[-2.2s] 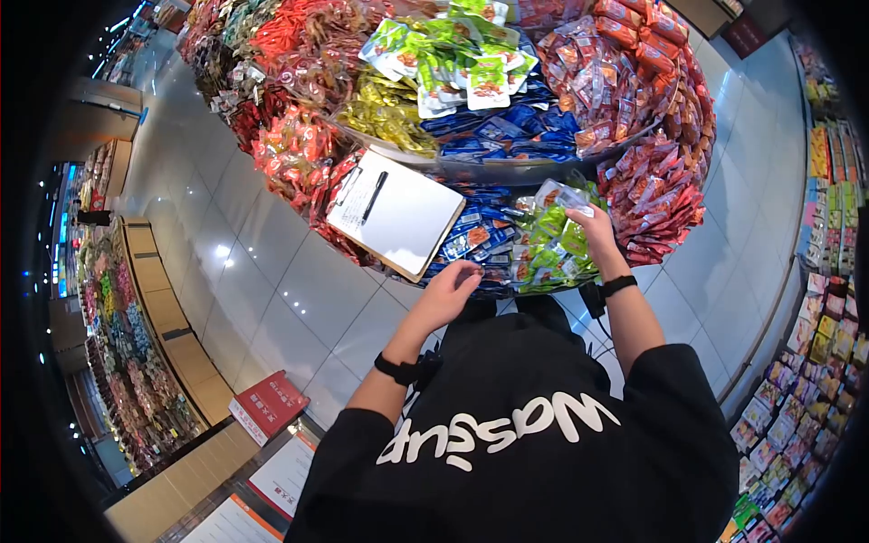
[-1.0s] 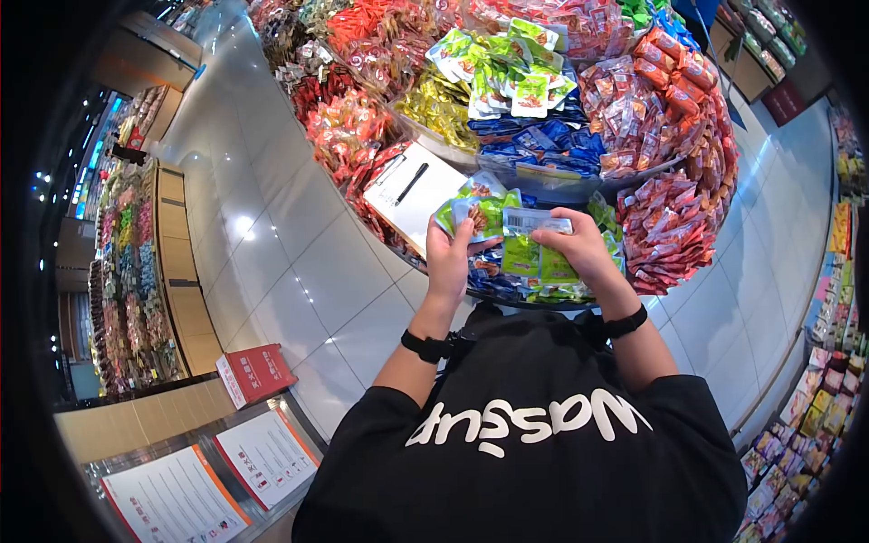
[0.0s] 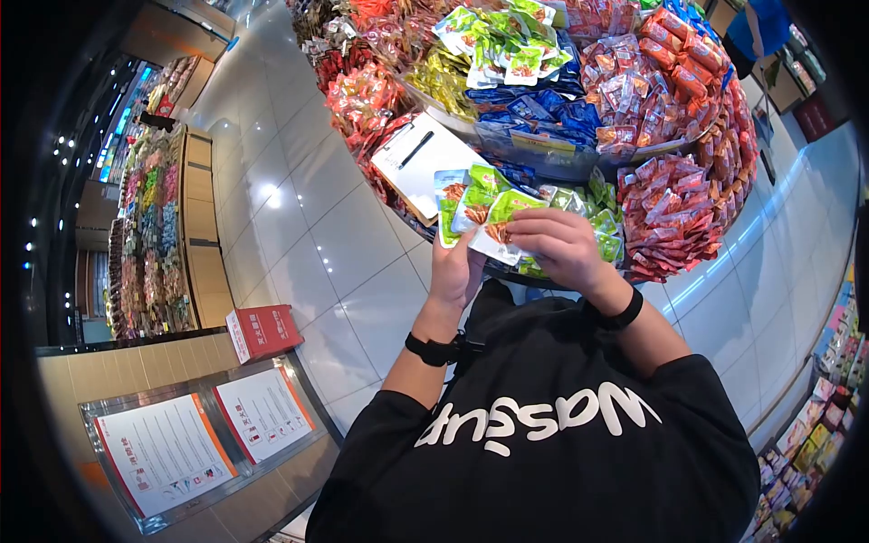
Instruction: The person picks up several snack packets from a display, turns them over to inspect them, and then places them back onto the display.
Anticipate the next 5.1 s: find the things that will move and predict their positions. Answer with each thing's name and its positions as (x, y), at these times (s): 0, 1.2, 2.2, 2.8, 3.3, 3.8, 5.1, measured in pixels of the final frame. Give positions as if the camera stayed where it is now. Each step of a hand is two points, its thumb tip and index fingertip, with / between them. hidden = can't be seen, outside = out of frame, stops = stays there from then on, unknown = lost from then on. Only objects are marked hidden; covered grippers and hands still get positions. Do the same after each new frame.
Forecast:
bunch of green snack packets: (486, 212) (364, 156) (448, 159) (437, 179) (461, 158) (478, 170) (496, 264)
left hand: (476, 228)/(474, 204) (358, 181)/(355, 158) (433, 187)/(423, 159) (438, 216)/(418, 182) (454, 195)/(447, 170) (423, 208)/(428, 203) (488, 257)/(504, 256)
right hand: (528, 241)/(521, 238) (431, 161)/(436, 161) (504, 171)/(517, 180) (476, 191)/(471, 187) (486, 173)/(478, 160) (524, 166)/(514, 148) (529, 266)/(506, 243)

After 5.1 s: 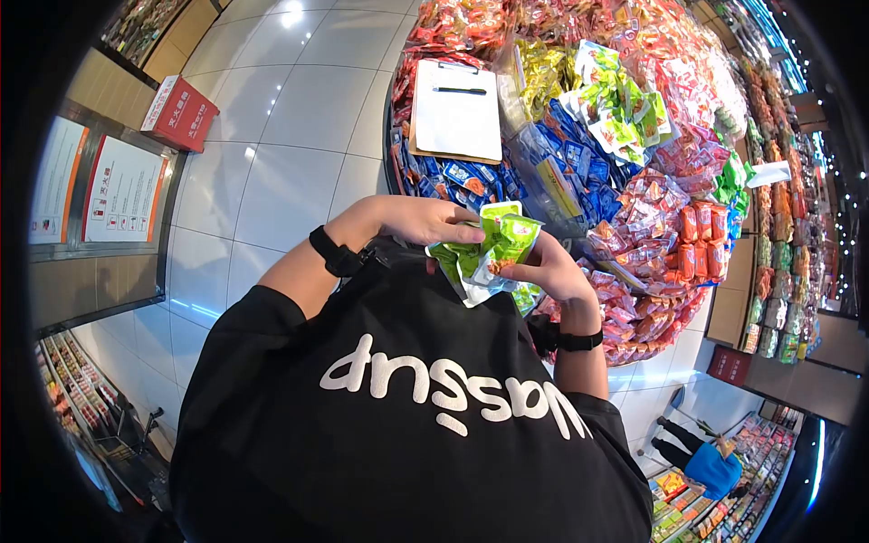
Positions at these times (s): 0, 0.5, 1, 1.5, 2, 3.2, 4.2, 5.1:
bunch of green snack packets: (489, 248) (490, 253) (493, 253) (498, 237) (667, 184) (657, 177) stops
bunch of green snack packets: hidden hidden hidden hidden hidden hidden (486, 244) (553, 257)
left hand: (485, 236)/(483, 244) (492, 212)/(490, 241) (491, 231)/(485, 228) (502, 213)/(491, 200) (467, 188)/(463, 169) (418, 224)/(418, 212) (336, 165)/(344, 163) (441, 199)/(443, 191)
right hand: (502, 272)/(496, 237) (496, 285)/(491, 250) (484, 280)/(497, 229) (483, 263)/(494, 225) (661, 181)/(661, 180) (478, 264)/(504, 230) (483, 252)/(500, 244) (549, 264)/(551, 262)

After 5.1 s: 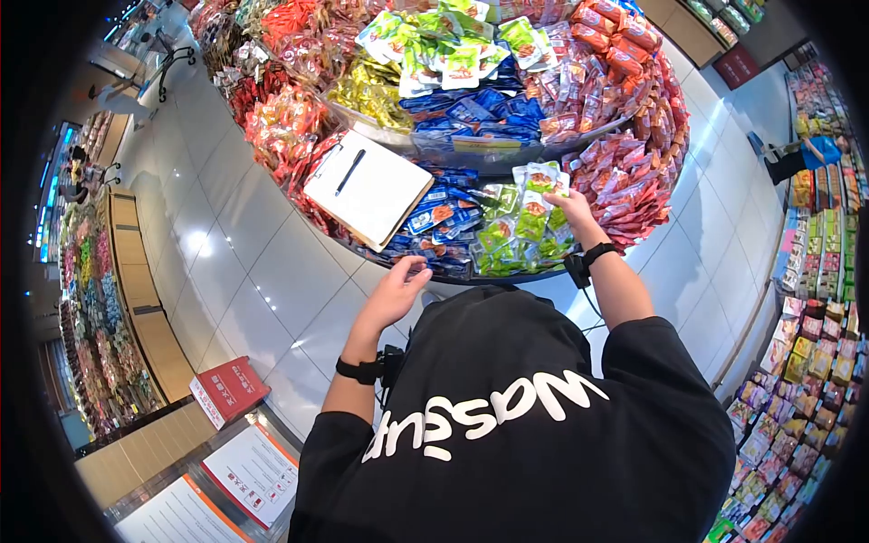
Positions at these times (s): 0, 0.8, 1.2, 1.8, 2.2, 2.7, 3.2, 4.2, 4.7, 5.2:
bunch of green snack packets: (542, 187) (530, 194) (527, 194) (522, 183) (526, 173) (531, 177) (524, 214) (537, 235) (513, 244) (416, 250)
left hand: (428, 272)/(424, 261) (532, 210)/(528, 204) (525, 216)/(519, 204) (522, 213)/(510, 199) (520, 202)/(524, 195) (525, 219)/(522, 194) (519, 247)/(517, 215) (520, 254)/(513, 214) (504, 268)/(497, 223) (411, 266)/(415, 230)
right hand: (546, 196)/(546, 191) (536, 194)/(532, 190) (540, 186)/(534, 186) (535, 177)/(526, 177) (540, 166)/(530, 163) (547, 172)/(543, 150) (565, 192)/(563, 186) (592, 227)/(582, 211) (613, 192)/(608, 182) (438, 238)/(440, 222)

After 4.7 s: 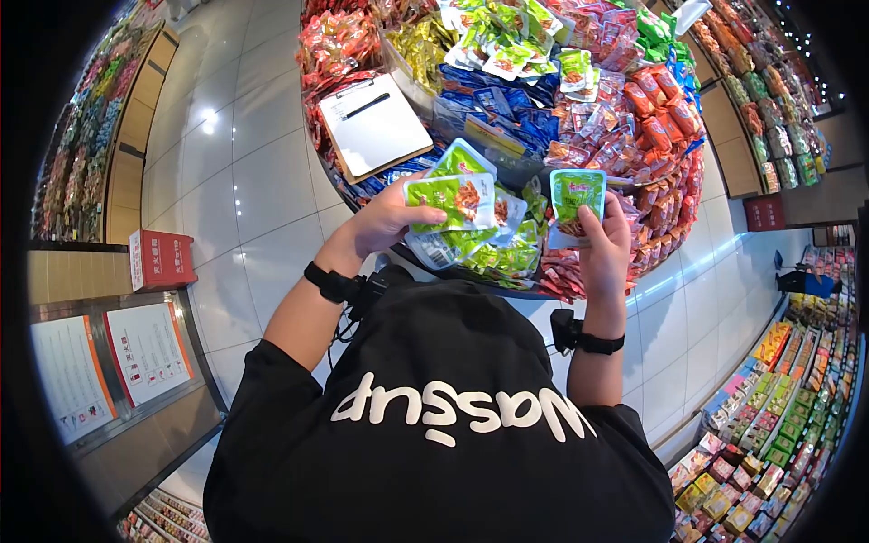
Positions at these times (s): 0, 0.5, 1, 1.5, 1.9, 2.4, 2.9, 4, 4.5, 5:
bunch of green snack packets: (464, 204) (379, 174) (342, 114) (338, 93) (340, 91) (349, 91) (370, 80) (541, 188) (513, 177) (496, 186)
left hand: (445, 218)/(461, 182) (366, 183)/(388, 160) (309, 132)/(331, 103) (315, 107)/(331, 77) (319, 91)/(336, 74) (326, 82)/(359, 87) (336, 83)/(364, 66) (503, 162)/(508, 141) (487, 172)/(500, 152) (476, 183)/(494, 163)
right hand: (582, 204)/(582, 194) (402, 170)/(412, 159) (382, 121)/(389, 120) (362, 111)/(361, 113) (369, 102)/(369, 101) (355, 92)/(361, 88) (447, 109)/(453, 95) (577, 228)/(579, 212) (522, 382)/(505, 303) (521, 396)/(501, 324)

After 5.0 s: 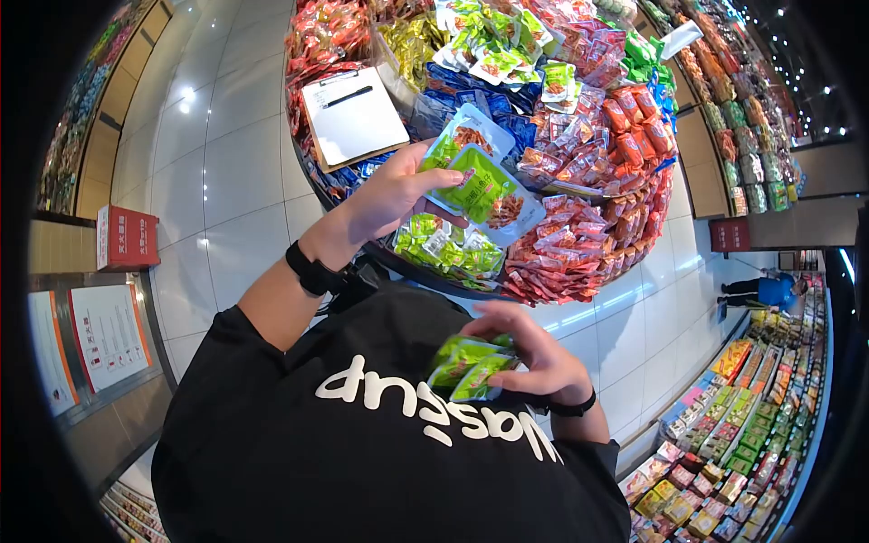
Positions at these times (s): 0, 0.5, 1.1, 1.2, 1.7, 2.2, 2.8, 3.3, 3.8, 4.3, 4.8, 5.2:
bunch of green snack packets: (479, 179) (473, 201) (505, 234) (508, 232) (545, 250) (496, 245) (491, 220) (473, 265) (466, 270) (468, 213) (466, 189) (547, 88)
left hand: (460, 175)/(477, 159) (466, 195)/(479, 175) (487, 217)/(495, 202) (473, 213)/(487, 200) (480, 207)/(483, 218) (486, 184)/(499, 227) (511, 215)/(504, 201) (496, 255)/(512, 250) (499, 246)/(516, 253) (490, 196)/(493, 183) (433, 152)/(435, 130) (336, 111)/(354, 109)
right hand: (492, 386)/(474, 314) (528, 355)/(541, 285) (519, 274)/(534, 239) (538, 276)/(546, 245) (581, 280)/(584, 253) (521, 261)/(524, 236) (507, 237)/(543, 215) (498, 294)/(548, 223) (512, 276)/(549, 228) (481, 237)/(532, 197) (451, 158)/(482, 135) (488, 30)/(517, 13)

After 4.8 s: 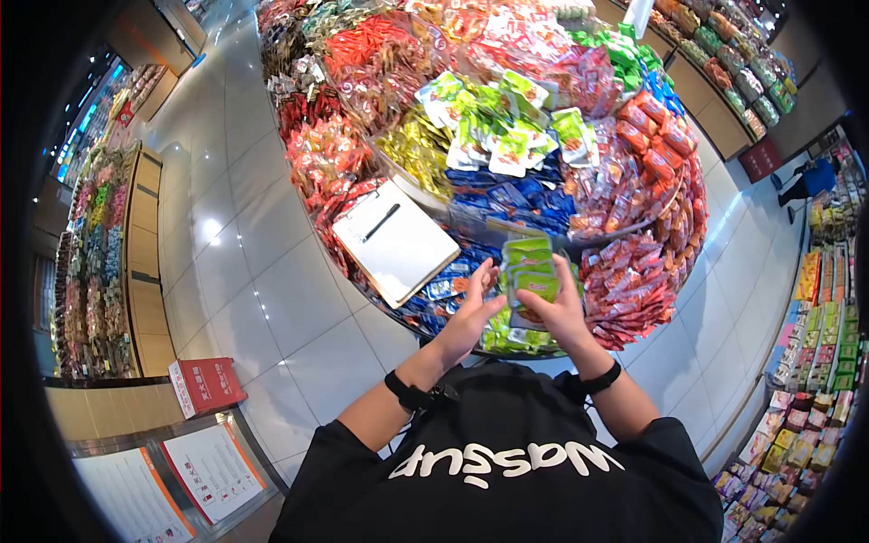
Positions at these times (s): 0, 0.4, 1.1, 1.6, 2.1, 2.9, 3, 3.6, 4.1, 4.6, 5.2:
bunch of green snack packets: (530, 278) (537, 134) (507, 101) (516, 107) stops
bunch of green snack packets: hidden hidden hidden hidden hidden hidden hidden hidden (519, 310) (518, 311) (542, 285)
left hand: (502, 297)/(491, 262) (388, 271)/(402, 258) (342, 254)/(358, 249) (350, 246)/(365, 242) (352, 251)/(367, 247) (366, 266)/(382, 268) (362, 267)/(378, 269) (366, 278)/(381, 279) (411, 307)/(425, 312) (436, 362)/(448, 360) (426, 377)/(437, 375)
right hand: (520, 293)/(538, 257) (497, 141)/(516, 107) (481, 110)/(486, 76) (476, 122)/(481, 78) (476, 125)/(483, 88) (508, 338)/(525, 306) (509, 342)/(515, 301) (505, 338)/(504, 311) (506, 347)/(503, 321) (515, 337)/(508, 323) (548, 292)/(552, 280)

